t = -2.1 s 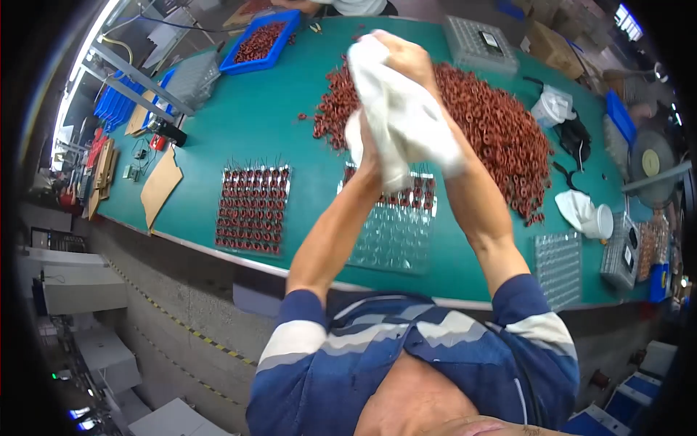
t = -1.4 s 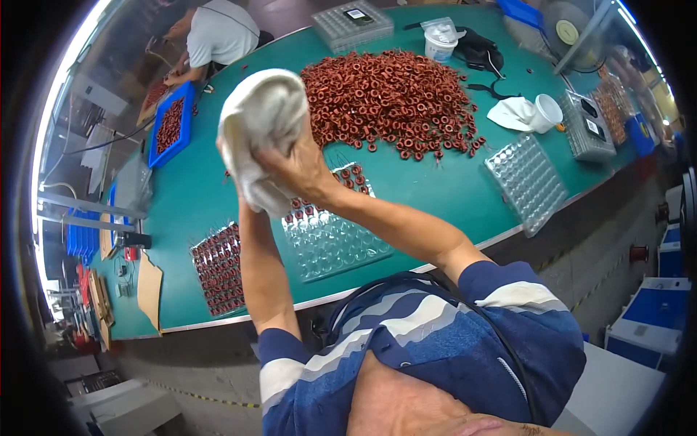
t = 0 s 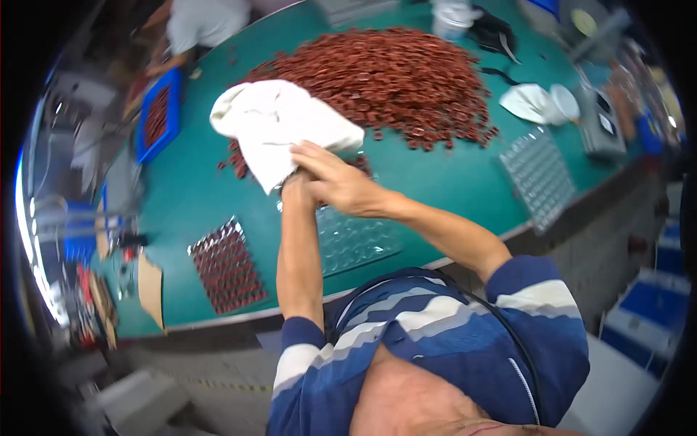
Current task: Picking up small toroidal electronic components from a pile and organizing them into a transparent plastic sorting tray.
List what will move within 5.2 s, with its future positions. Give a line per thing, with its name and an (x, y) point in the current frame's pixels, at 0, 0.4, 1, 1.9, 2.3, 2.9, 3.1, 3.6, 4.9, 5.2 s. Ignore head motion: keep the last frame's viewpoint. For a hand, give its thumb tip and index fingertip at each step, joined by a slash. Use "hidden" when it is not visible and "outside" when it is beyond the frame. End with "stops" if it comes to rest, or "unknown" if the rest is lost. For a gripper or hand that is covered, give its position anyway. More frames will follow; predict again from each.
white cloth: (281, 125) (288, 121) (299, 89) (284, 30) stops
left hand: (258, 134)/(267, 108) (304, 114)/(285, 93) (258, 108)/(271, 89) (263, 246)/(271, 232) (284, 296)/(288, 273) (273, 311)/(293, 283) (261, 306)/(281, 275) (295, 278)/(309, 256) (353, 231)/(350, 218) (348, 233)/(352, 231)
right hand: (313, 164)/(294, 142) (337, 82)/(293, 81) (287, 115)/(306, 75) outside/(283, 14) (326, 70)/(325, 73) (346, 96)/(345, 88) (343, 92)/(337, 83) (351, 71)/(351, 73) (362, 225)/(360, 226) (354, 222)/(356, 220)

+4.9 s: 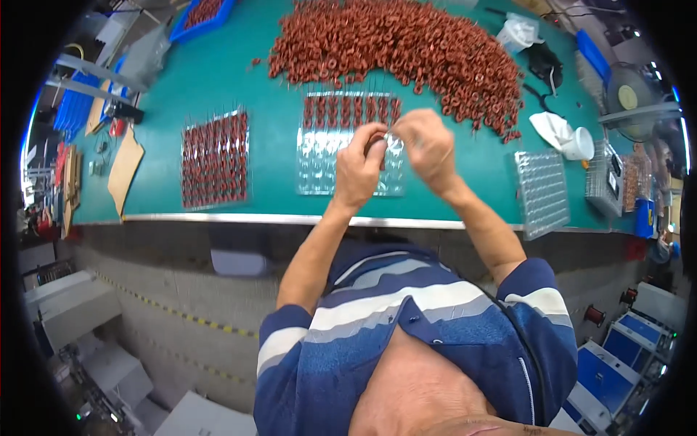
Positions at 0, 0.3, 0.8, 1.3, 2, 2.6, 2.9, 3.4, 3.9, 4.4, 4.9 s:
red toroidal coil: (377, 140) (373, 140) (365, 142) (361, 147) (364, 163) (364, 163) (366, 160) (369, 164) (381, 144) (361, 156) (323, 144)
left hand: (382, 141)/(382, 130) (378, 139)/(381, 141) (367, 138)/(366, 140) (364, 149)/(367, 139) (358, 159)/(368, 161) (367, 163)/(370, 160) (365, 162)/(361, 149) (371, 173)/(363, 162) (378, 149)/(383, 138) (358, 158)/(367, 157) (322, 173)/(318, 165)
right hand: (396, 135)/(395, 135) (389, 130)/(390, 130) (377, 129)/(376, 128) (374, 140)/(366, 156) (376, 147)/(374, 150) (381, 146)/(382, 148) (374, 151)/(375, 164) (384, 160)/(387, 163) (392, 137)/(387, 136) (378, 146)/(378, 143) (328, 138)/(334, 138)

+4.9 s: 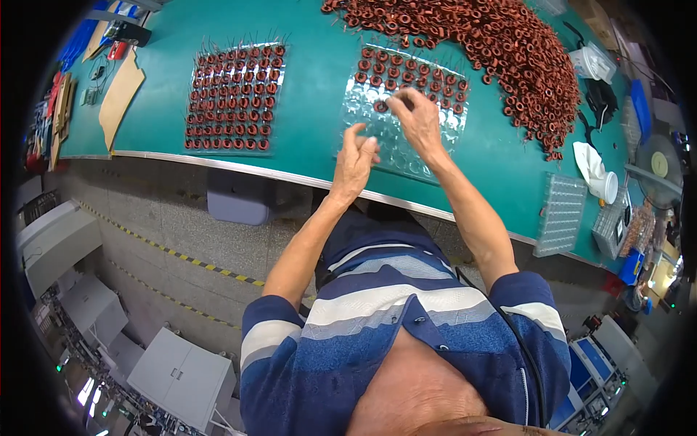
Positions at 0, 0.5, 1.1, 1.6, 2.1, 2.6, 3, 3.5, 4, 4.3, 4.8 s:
red toroidal coil: (381, 106) (359, 91) stops
red toroidal coil: hidden hidden hidden (571, 86) (498, 149) (476, 164) (473, 161) (469, 155) (471, 153) (453, 153) (452, 139)
left hand: (373, 140)/(366, 127) (329, 158)/(329, 150) (332, 191)/(333, 183) (437, 136)/(433, 118) (499, 150)/(502, 146) (483, 171)/(478, 163) (475, 170)/(477, 151) (477, 162)/(479, 157) (475, 153)/(475, 156) (462, 160)/(463, 151) (459, 148)/(462, 138)
right hand: (390, 101)/(394, 102) (405, 82)/(413, 64) (539, 74)/(539, 73) (578, 85)/(570, 82) (519, 145)/(518, 133) (495, 157)/(489, 152) (493, 165)/(498, 160) (501, 154)/(497, 153) (493, 150)/(489, 151) (487, 150)/(473, 150) (503, 140)/(482, 147)

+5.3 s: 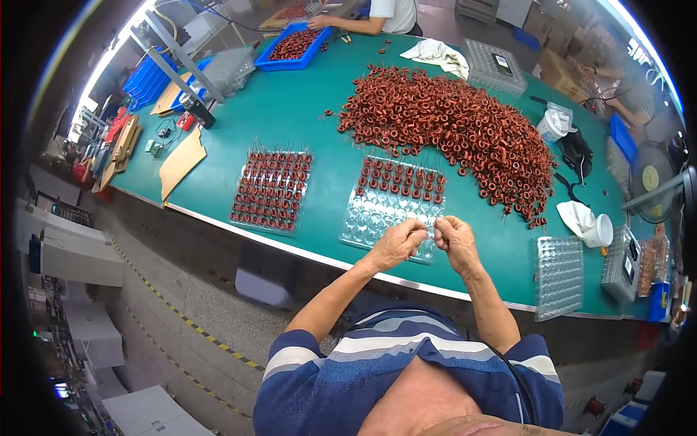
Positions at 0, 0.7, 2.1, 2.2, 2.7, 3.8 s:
left hand: (422, 230)/(425, 231) (419, 231)/(424, 231) (420, 245)/(421, 233) (417, 246)/(415, 234) (423, 230)/(417, 218) (418, 217)/(424, 218)
right hand: (440, 218)/(435, 223) (434, 229)/(435, 230) (431, 225)/(426, 235) (428, 226)/(424, 237) (431, 221)/(433, 228) (426, 215)/(424, 210)

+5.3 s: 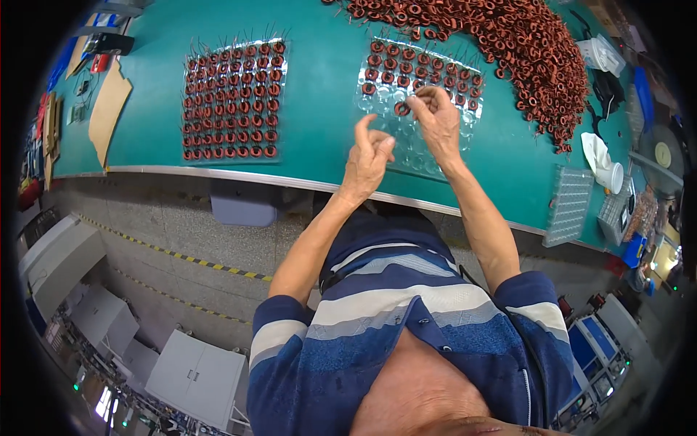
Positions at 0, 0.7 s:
red toroidal coil: (402, 108) (395, 91)
left hand: (390, 140)/(376, 118) (328, 146)/(330, 136)
right hand: (408, 101)/(414, 99) (551, 80)/(566, 81)

